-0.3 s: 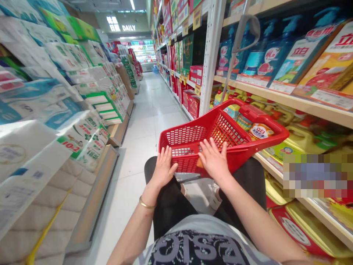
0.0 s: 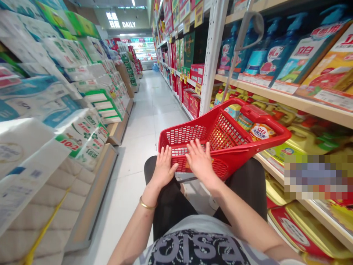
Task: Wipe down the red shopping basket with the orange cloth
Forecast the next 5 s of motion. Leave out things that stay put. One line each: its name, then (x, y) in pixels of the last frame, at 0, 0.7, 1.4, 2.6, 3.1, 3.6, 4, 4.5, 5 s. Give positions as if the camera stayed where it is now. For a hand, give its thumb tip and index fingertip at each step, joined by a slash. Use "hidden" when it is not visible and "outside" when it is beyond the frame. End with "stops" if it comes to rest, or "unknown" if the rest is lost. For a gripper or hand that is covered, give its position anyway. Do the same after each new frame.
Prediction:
red basket shopping cart: (217, 138) (214, 138) (212, 139) (208, 146) (208, 143) stops
orange cloth: (188, 164) (216, 158) (248, 150) (266, 148) (272, 150) (352, 150) (262, 143) (230, 148) (248, 145)
left hand: (177, 163)/(171, 148) (176, 161)/(171, 148) (199, 150)/(193, 138) stops
right hand: (187, 155)/(186, 145) (208, 149)/(207, 140) (254, 138)/(251, 130) (271, 129)/(267, 124) (268, 144)/(268, 131) outside (257, 140)/(259, 125) (221, 153)/(231, 135) unknown

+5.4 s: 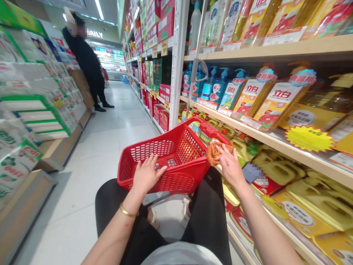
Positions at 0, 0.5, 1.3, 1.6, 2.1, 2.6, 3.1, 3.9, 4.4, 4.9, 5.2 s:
orange cloth: (216, 152) (207, 152) (199, 160) (213, 151) (220, 150) (215, 154) (199, 160) (200, 158) (181, 165) (178, 170) (218, 153)
right hand: (216, 157)/(214, 157) (204, 146)/(207, 149) (198, 159)/(197, 149) (213, 149)/(212, 141) (223, 146)/(221, 138) (215, 149)/(214, 140) (203, 152)/(200, 145) (203, 154)/(202, 144) (181, 162)/(180, 152) (181, 159)/(179, 152) (219, 146)/(219, 139)

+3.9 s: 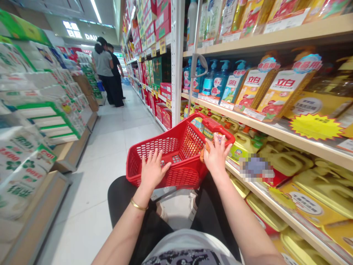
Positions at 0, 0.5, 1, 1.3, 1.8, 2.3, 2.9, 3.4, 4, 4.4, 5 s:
red basket shopping cart: (178, 152) (180, 152) (180, 152) (180, 153) (179, 152) (179, 152) (176, 152) (171, 150) (162, 143) (154, 139) (152, 133)
orange cloth: (204, 153) (185, 161) (183, 165) (222, 148) (192, 160) (186, 163) (222, 149) (212, 142) (175, 145) (159, 145) (160, 150)
left hand: (169, 163)/(162, 150) (169, 162)/(161, 150) (169, 163)/(162, 150) (170, 163)/(162, 150) (169, 163)/(161, 150) (168, 163)/(162, 151) (167, 163)/(161, 150) (163, 158)/(157, 148) (159, 149)/(152, 149) (142, 150)/(142, 153) (146, 141)/(141, 134)
right hand: (207, 149)/(206, 140) (185, 157)/(184, 148) (185, 154)/(183, 148) (222, 140)/(222, 134) (192, 152)/(192, 145) (186, 154)/(184, 150) (219, 139)/(219, 144) (211, 133)/(210, 138) (174, 138)/(173, 138) (158, 137)/(159, 140) (155, 144)/(156, 146)

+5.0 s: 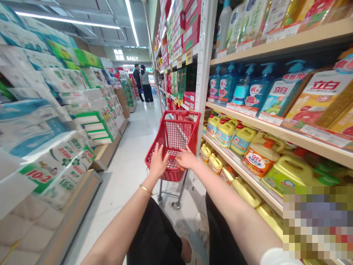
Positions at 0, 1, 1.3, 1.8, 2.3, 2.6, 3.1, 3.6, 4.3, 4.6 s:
red basket shopping cart: (174, 146) (181, 148) (181, 146) (182, 148) (182, 153) (185, 159) (192, 169) stops
orange cloth: (181, 164) (198, 166) (194, 166) (195, 171) (199, 176) (204, 184) (216, 201) (214, 205) (202, 208) (216, 202)
left hand: (167, 154)/(162, 146) (172, 162)/(170, 151) (169, 162)/(168, 151) (169, 166)/(169, 154) (171, 170)/(172, 157) (174, 174)/(174, 163) (180, 189)/(180, 176) (178, 193)/(179, 180) (178, 204)/(173, 180) (186, 209)/(176, 183)
right hand: (176, 158)/(177, 159) (194, 159)/(196, 161) (191, 164)/(193, 158) (192, 168)/(193, 162) (198, 165)/(196, 165) (203, 173)/(200, 173) (215, 191)/(210, 190) (214, 194)/(211, 193) (182, 207)/(181, 192) (214, 195)/(212, 183)

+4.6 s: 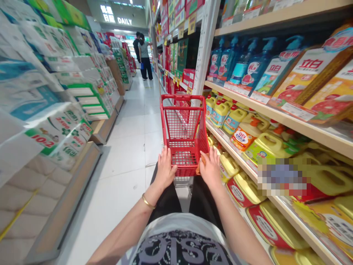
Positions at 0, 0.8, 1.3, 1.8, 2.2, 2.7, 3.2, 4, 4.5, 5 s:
orange cloth: (201, 164) (195, 167) (190, 166) (196, 166) (198, 168) (193, 167) (203, 152) (204, 170) (205, 166) (195, 157)
left hand: (177, 166)/(169, 148) (181, 168)/(173, 150) (179, 171)/(173, 151) (179, 172)/(171, 151) (180, 172)/(172, 151) (180, 169)/(173, 151) (179, 168)/(173, 151) stops
right hand: (200, 159)/(200, 151) (183, 166)/(184, 155) (176, 168)/(173, 156) (183, 166)/(184, 154) (198, 163)/(199, 154) (191, 165)/(190, 156) (199, 138)/(200, 131) (209, 158)/(212, 151) (206, 157)/(209, 145) (201, 151)/(206, 137)

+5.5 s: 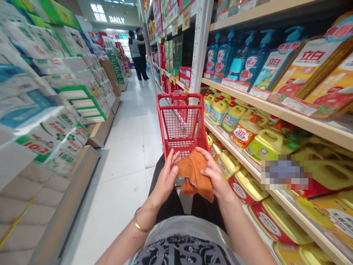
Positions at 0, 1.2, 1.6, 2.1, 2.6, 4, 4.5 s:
orange cloth: (195, 175) (184, 177) (185, 187) (196, 170) (185, 169) (195, 170) (191, 167)
left hand: (175, 166)/(174, 149) (172, 157)/(179, 157) (180, 169)/(184, 163) (191, 159)/(195, 150) (179, 153)/(177, 142) (181, 157)/(179, 145) (180, 157)/(179, 145)
right hand: (201, 172)/(196, 148) (190, 174)/(187, 159) (196, 174)/(196, 157) (208, 164)/(210, 160) (185, 160)/(187, 149) (196, 171)/(188, 154) (187, 170)/(185, 159)

